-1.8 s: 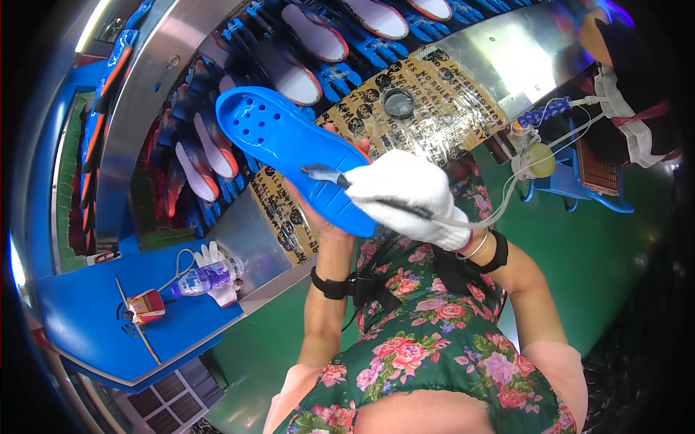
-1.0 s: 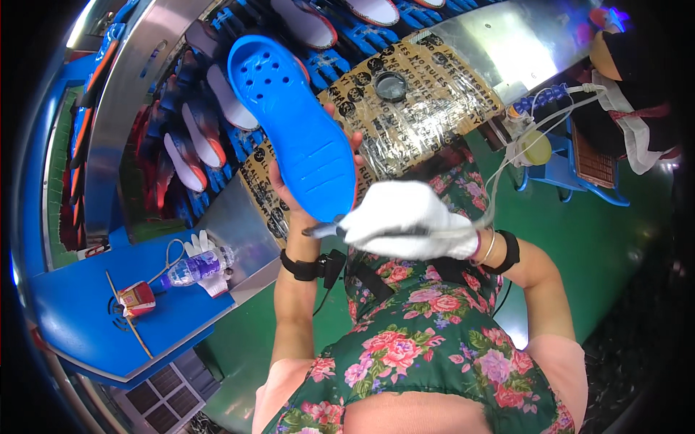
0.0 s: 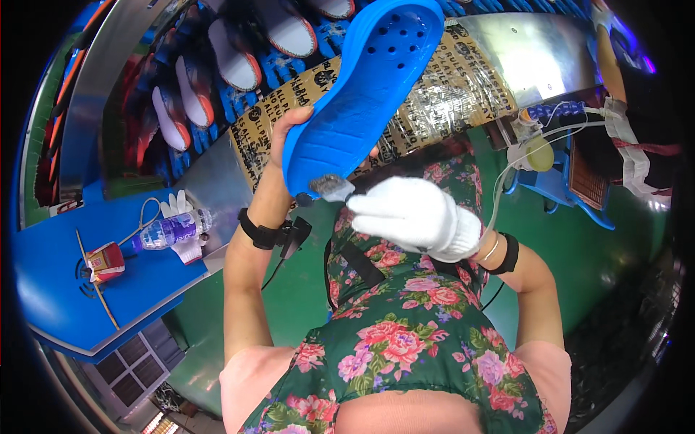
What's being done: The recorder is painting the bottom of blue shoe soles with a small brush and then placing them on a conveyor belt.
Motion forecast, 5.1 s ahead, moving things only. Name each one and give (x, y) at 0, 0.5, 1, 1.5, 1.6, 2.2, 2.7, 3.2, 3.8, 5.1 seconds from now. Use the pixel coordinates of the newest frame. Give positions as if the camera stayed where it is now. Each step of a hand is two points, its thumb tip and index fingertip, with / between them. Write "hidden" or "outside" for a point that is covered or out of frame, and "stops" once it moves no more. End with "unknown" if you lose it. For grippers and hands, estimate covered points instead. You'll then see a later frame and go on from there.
small brush with feed tube: (354, 200) (347, 182) (406, 37) (430, 134) (458, 118) (391, 118) (401, 119) (429, 112) (430, 107) (366, 60)
blue shoe sole with orange trim: (358, 100) (347, 92) (356, 105) (287, 87) (235, 83) hidden hidden hidden hidden hidden
left hand: (299, 105)/(365, 103) (287, 101)/(362, 95) (310, 107)/(376, 103) (229, 127)/(318, 76) (173, 167)/(286, 58) unknown
right hand: (377, 227)/(359, 219) (363, 209)/(356, 201) (413, 66)/(409, 50) (446, 152)/(438, 130) (470, 133)/(464, 111) (402, 123)/(395, 112) (414, 122)/(408, 111) (439, 117)/(433, 107) (442, 110)/(434, 100) (388, 87)/(384, 62)

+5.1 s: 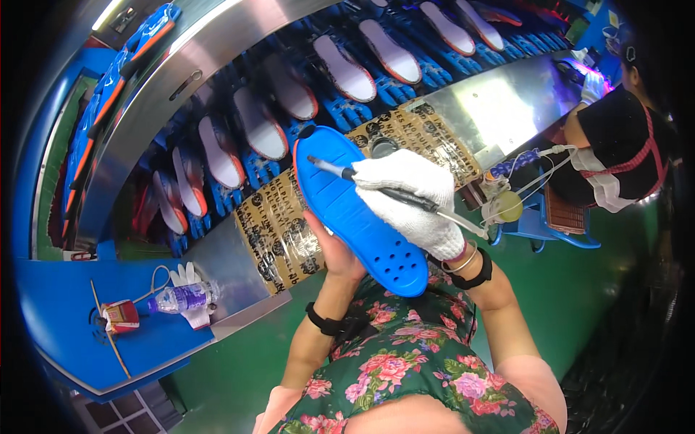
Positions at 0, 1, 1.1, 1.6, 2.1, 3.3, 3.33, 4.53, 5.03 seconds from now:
small brush with feed tube: (352, 175) (343, 224) (351, 208) (350, 214) (347, 242) (352, 272) (350, 277) (360, 218) (351, 199)
blue shoe sole with orange trim: (356, 212) (340, 210) (337, 209) (329, 205) (312, 197) (311, 192) (311, 191) (317, 228) (342, 230)
left hand: (297, 212)/(343, 176) (294, 211)/(329, 183) (289, 208)/(329, 181) (282, 203)/(318, 178) (267, 205)/(344, 193) (257, 184)/(328, 171) (259, 182)/(330, 171) (279, 232)/(325, 216) (304, 244)/(363, 215)
right hand: (370, 194)/(365, 177) (359, 238)/(350, 227) (368, 225)/(361, 212) (362, 241)/(353, 232) (364, 250)/(360, 241) (363, 287)/(355, 282) (363, 292)/(355, 290) (375, 216)/(369, 206) (369, 221)/(363, 204)

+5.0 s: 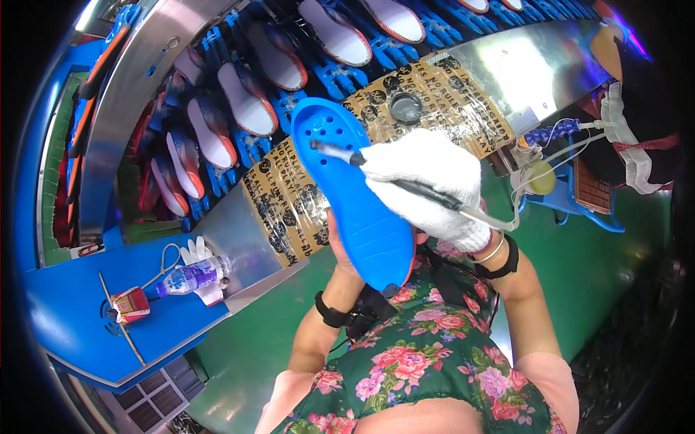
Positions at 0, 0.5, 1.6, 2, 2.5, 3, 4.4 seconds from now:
small brush with feed tube: (359, 159) (354, 178) (356, 199) (359, 240) (367, 233) (368, 260) (362, 253)
blue shoe sole with orange trim: (354, 195) (348, 192) (312, 159) (307, 158) (321, 147) (332, 147) (344, 135)
left hand: (313, 212)/(378, 177) (318, 209)/(360, 178) (293, 180)/(348, 135) (282, 176)/(339, 130) (283, 171)/(358, 126) (285, 160)/(366, 129) (295, 149)/(363, 128)
right hand: (382, 186)/(374, 166) (377, 201)/(365, 188) (371, 229)/(362, 216) (376, 257)/(367, 254) (383, 253)/(376, 249) (386, 278)/(377, 273) (384, 257)/(378, 247)

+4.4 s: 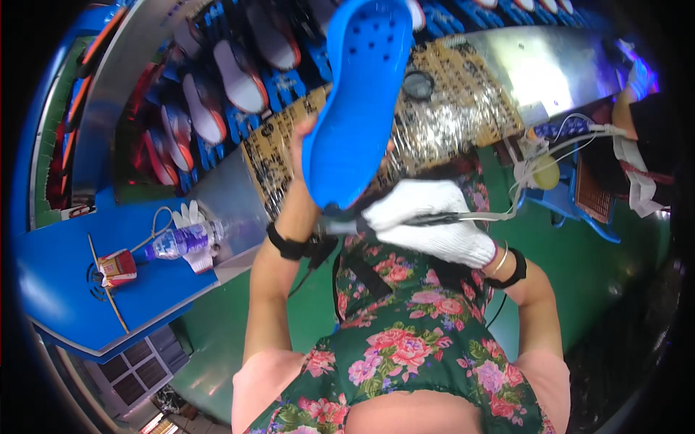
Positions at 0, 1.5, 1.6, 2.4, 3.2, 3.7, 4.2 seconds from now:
small brush with feed tube: (366, 225) (427, 121) (430, 119) (453, 126) (436, 107) (373, 132) (339, 111)
blue shoe sole with orange trim: (356, 106) outside outside outside outside outside hidden
blue shoe sole with orange trim: hidden hidden hidden hidden (264, 47) (365, 170) (355, 157)
right hand: (388, 231)/(383, 220) (437, 123)/(432, 112) (438, 122)/(435, 111) (460, 130)/(455, 120) (450, 110)/(447, 98) (393, 139)/(387, 117) (364, 134)/(358, 113)

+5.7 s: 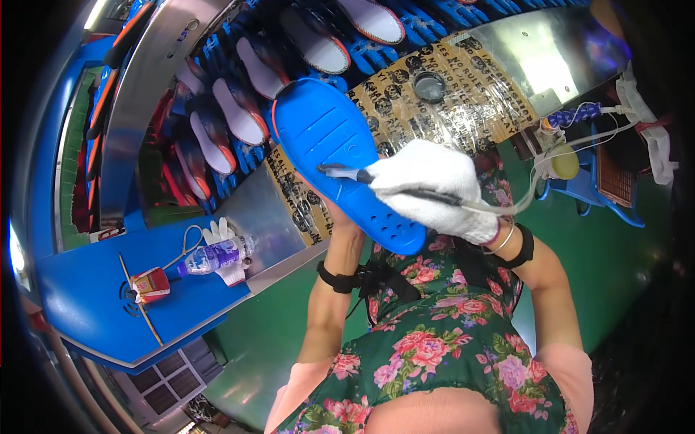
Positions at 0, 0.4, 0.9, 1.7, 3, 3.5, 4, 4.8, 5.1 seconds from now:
small brush with feed tube: (366, 177) (366, 200) (374, 229) (388, 228) (394, 155) (367, 129) (371, 184) (384, 184) (390, 200)
blue shoe sole with orange trim: (341, 165) (327, 159) (323, 154) (353, 158) (374, 176) (386, 173) (368, 166) (337, 143) (334, 140)
left hand: (291, 180)/(353, 141) (281, 176)/(360, 152) (276, 170)/(346, 142) (297, 141)/(378, 137) (332, 201)/(399, 166) (348, 202)/(395, 173) (337, 190)/(386, 155) (311, 164)/(364, 116) (302, 159)/(366, 111)
right hand: (389, 208)/(379, 199) (386, 228)/(375, 220) (394, 234)/(386, 226) (405, 247)/(396, 245) (415, 166)/(407, 144) (394, 171)/(371, 154) (397, 205)/(387, 190) (403, 216)/(393, 210) (407, 227)/(403, 222)

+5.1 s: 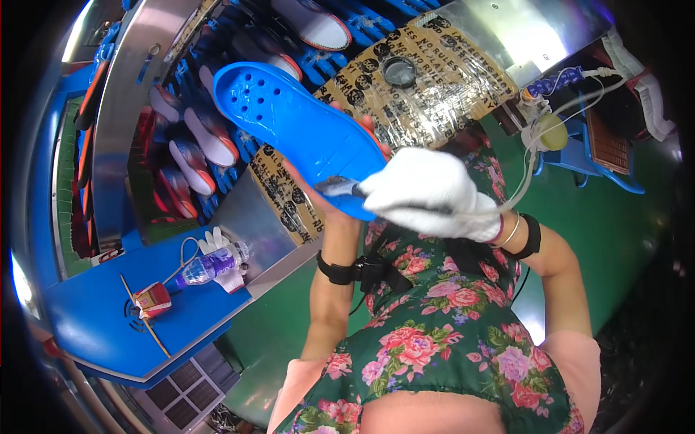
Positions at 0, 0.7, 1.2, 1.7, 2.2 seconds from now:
small brush with feed tube: (362, 192) (368, 230) (372, 237) (370, 216) (392, 57)
blue shoe sole with orange trim: (304, 139) (321, 129) (354, 125) (349, 116) (370, 139)
left hand: (276, 162)/(333, 106) (274, 157)/(349, 107) (289, 141)/(366, 115) (289, 134)/(363, 106) (326, 147)/(387, 132)
right hand: (384, 217)/(377, 212) (389, 241)/(381, 237) (403, 254)/(382, 253) (391, 234)/(386, 227) (405, 87)/(397, 74)

